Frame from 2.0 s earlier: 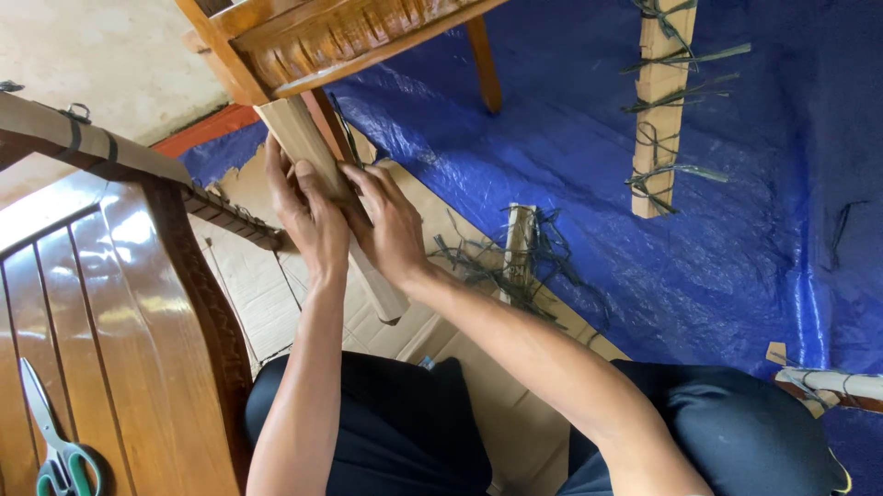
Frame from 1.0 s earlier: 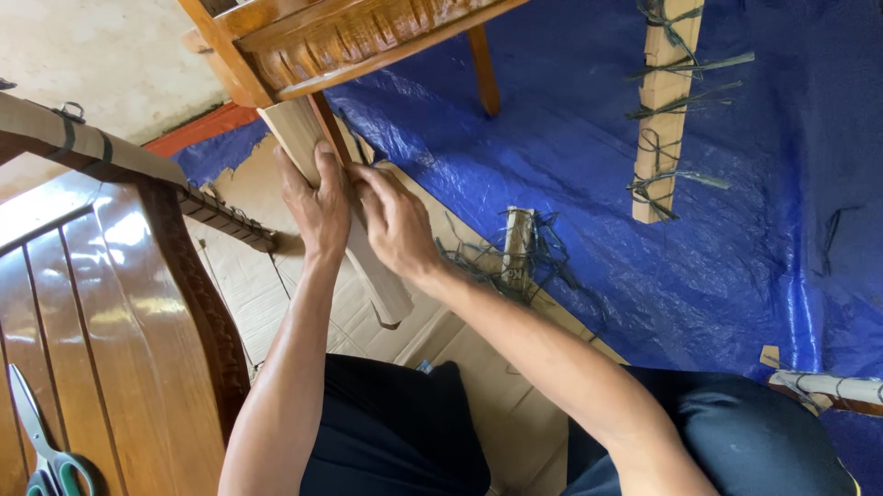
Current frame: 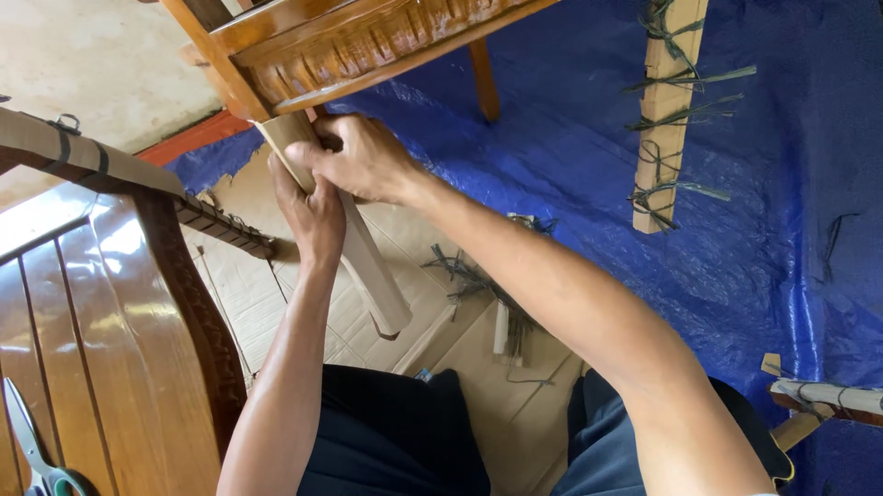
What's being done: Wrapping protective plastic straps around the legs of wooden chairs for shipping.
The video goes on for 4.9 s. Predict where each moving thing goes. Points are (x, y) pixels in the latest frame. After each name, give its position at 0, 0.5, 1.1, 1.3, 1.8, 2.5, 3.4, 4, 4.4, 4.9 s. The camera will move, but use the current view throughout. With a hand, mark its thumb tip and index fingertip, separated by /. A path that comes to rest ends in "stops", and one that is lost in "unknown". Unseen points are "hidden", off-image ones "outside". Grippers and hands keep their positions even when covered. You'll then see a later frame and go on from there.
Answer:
dark green plastic strap: (276, 132) (227, 122) (247, 137) (237, 154) (287, 151) (322, 153) (286, 136) (312, 154) (306, 146) (296, 160)
left hand: (316, 160)/(301, 144) (292, 166)/(294, 140) (264, 149)/(274, 147) (264, 150)/(273, 162) (283, 148)/(279, 152) (281, 170)/(282, 155) (294, 154)/(287, 151) (308, 154)/(297, 153) (279, 149)/(279, 133) (299, 165)/(290, 152)
right hand: (299, 150)/(311, 140) (289, 157)/(301, 135) (288, 160)/(302, 140) (285, 161)/(310, 137) (293, 149)/(331, 137) (335, 153)/(309, 138) (305, 146)/(306, 134) (314, 166)/(283, 139) (308, 145)/(304, 147) (310, 155)/(299, 151)

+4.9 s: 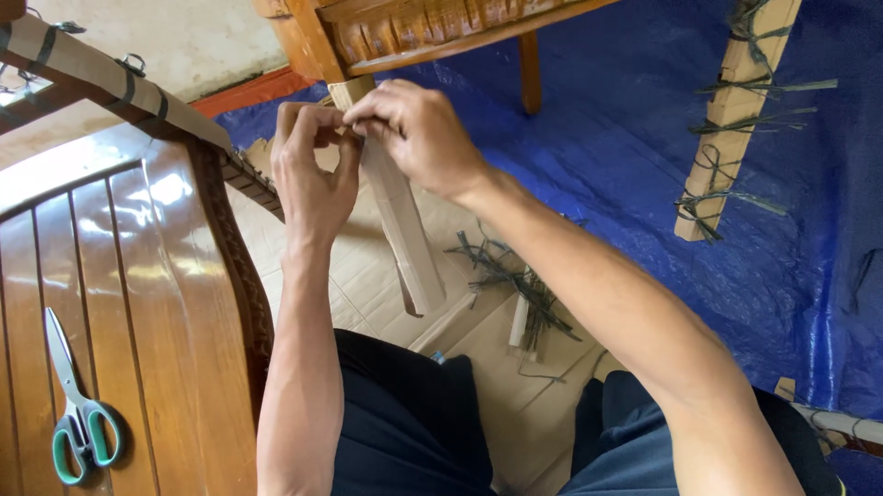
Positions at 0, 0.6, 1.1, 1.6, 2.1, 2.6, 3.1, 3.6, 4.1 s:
dark green plastic strap: (345, 130) (351, 148) (353, 127) (350, 126) (346, 124) (343, 118) (347, 121) (359, 113) (357, 118)
left hand: (346, 135)/(340, 121) (345, 122)/(352, 156) (332, 122)/(338, 123) (340, 134)/(331, 129) (346, 135)/(308, 113) (327, 131)/(295, 101) (326, 121)/(327, 133) (310, 119)/(311, 132) (307, 118)/(313, 109)
right hand: (361, 126)/(351, 121) (368, 140)/(360, 128) (369, 133)/(368, 123) (366, 134)/(368, 127) (369, 134)/(368, 121) (367, 133)/(369, 123) (364, 127)/(372, 123) (385, 110)/(398, 115) (371, 132)/(369, 115)

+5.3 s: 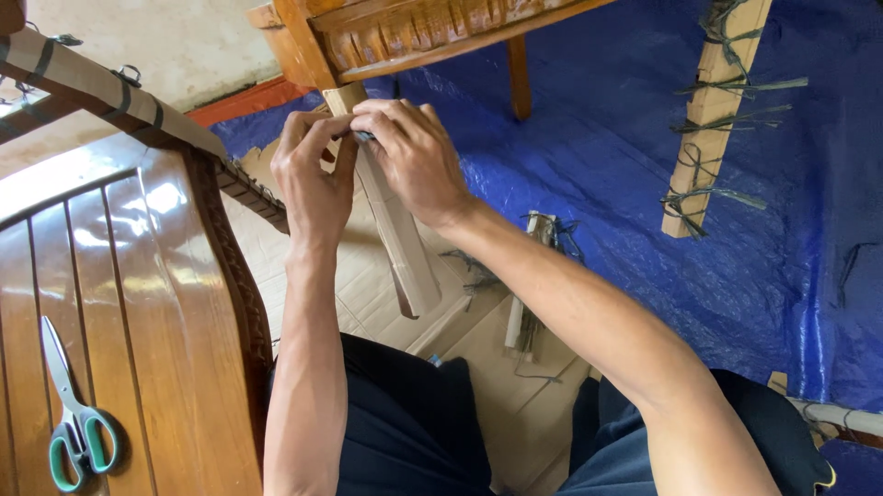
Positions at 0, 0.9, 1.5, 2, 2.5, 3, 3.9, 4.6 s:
dark green plastic strap: (359, 134) (336, 119) (333, 119) (333, 119) (344, 127) (345, 129) (340, 128) (349, 115)
left hand: (350, 136)/(351, 114) (338, 121)/(331, 128) (334, 122)/(329, 126) (333, 125)/(327, 118) (312, 125)/(336, 115) (340, 131)/(333, 120) (321, 125)/(305, 126) (288, 113)/(272, 127)
right hand: (369, 140)/(358, 122) (356, 134)/(355, 127) (350, 140)/(347, 123) (346, 133)/(350, 121) (349, 126)/(349, 113) (350, 124)/(349, 118) (355, 108)/(360, 112) (394, 101)/(399, 108)

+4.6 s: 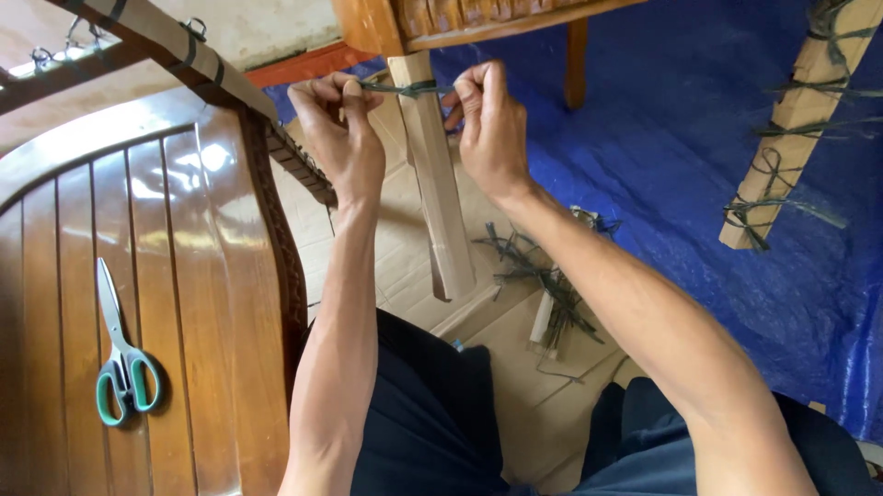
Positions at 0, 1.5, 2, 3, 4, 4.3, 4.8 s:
dark green plastic strap: (411, 90) (433, 83) stops
left hand: (351, 82)/(333, 95) (415, 113)/(390, 96) (422, 120)/(390, 96) (420, 118)/(390, 96) (442, 127)/(390, 103) (426, 129)/(357, 108) (428, 159)/(357, 126)
right hand: (460, 79)/(463, 86) (413, 175)/(434, 148) (415, 177)/(436, 154) (407, 190)/(434, 163) (428, 254)/(448, 204) (454, 256)/(467, 210) (585, 261)/(584, 254)

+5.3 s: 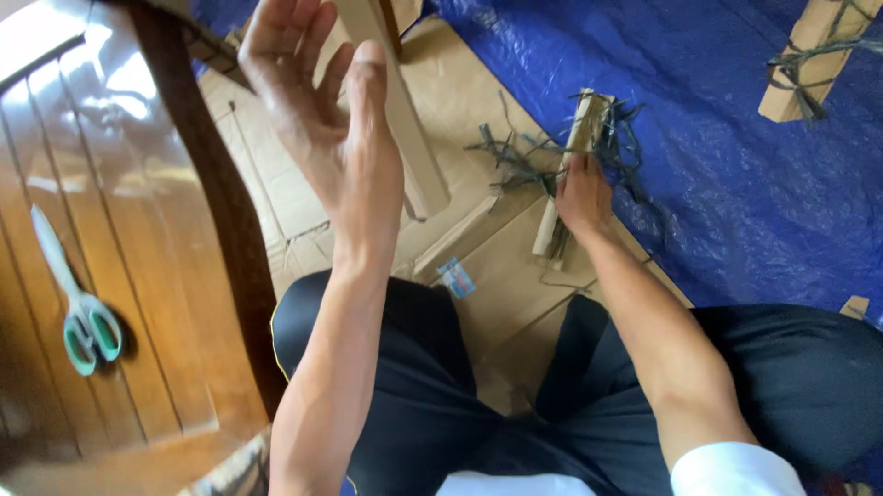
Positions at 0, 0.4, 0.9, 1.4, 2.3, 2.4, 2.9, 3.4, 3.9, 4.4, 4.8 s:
dark green plastic strap: hidden hidden (597, 132) (459, 52) (386, 35) (389, 29) (367, 2) (357, 6) outside (321, 8) (324, 4)
left hand: (370, 55)/(291, 10) (317, 54)/(249, 10) (261, 26)/outside outside (328, 31)/(334, 22) (293, 23)/(299, 16) outside (326, 9)/outside (336, 41)/(333, 10) (323, 16)/outside (318, 10)/(288, 1)
right hand: (564, 171)/(571, 162) (604, 173)/(620, 157) (609, 146)/(608, 131) (454, 22)/(451, 14) (404, 44)/(408, 50) (413, 32)/(418, 44) outside (393, 9)/outside (341, 13)/(323, 10) (366, 9)/outside (343, 6)/outside

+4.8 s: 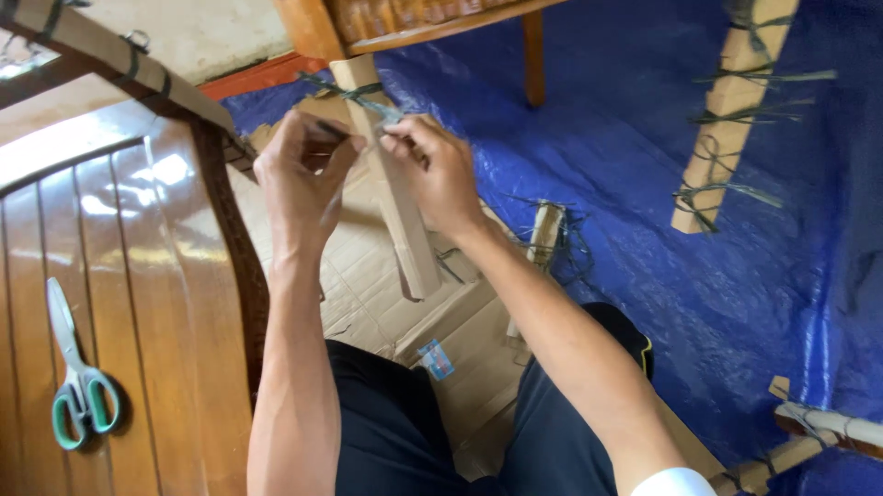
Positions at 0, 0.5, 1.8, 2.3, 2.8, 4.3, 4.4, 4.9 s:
dark green plastic strap: (370, 138) (383, 146) (390, 133) (380, 146) (386, 144) (394, 163) stops
left hand: (364, 142)/(344, 134) (395, 166)/(383, 157) (380, 142)/(372, 128) (342, 141)/(355, 129) (361, 144)/(370, 134) (370, 138)/(364, 148) (369, 136)/(368, 151) (375, 130)/(375, 163)
right hand: (384, 140)/(387, 131) (385, 143)/(380, 123) (389, 139)/(385, 139) (387, 134)/(387, 139) (383, 142)/(384, 140) (407, 160)/(394, 146) (406, 162)/(393, 149) (400, 164)/(386, 151)

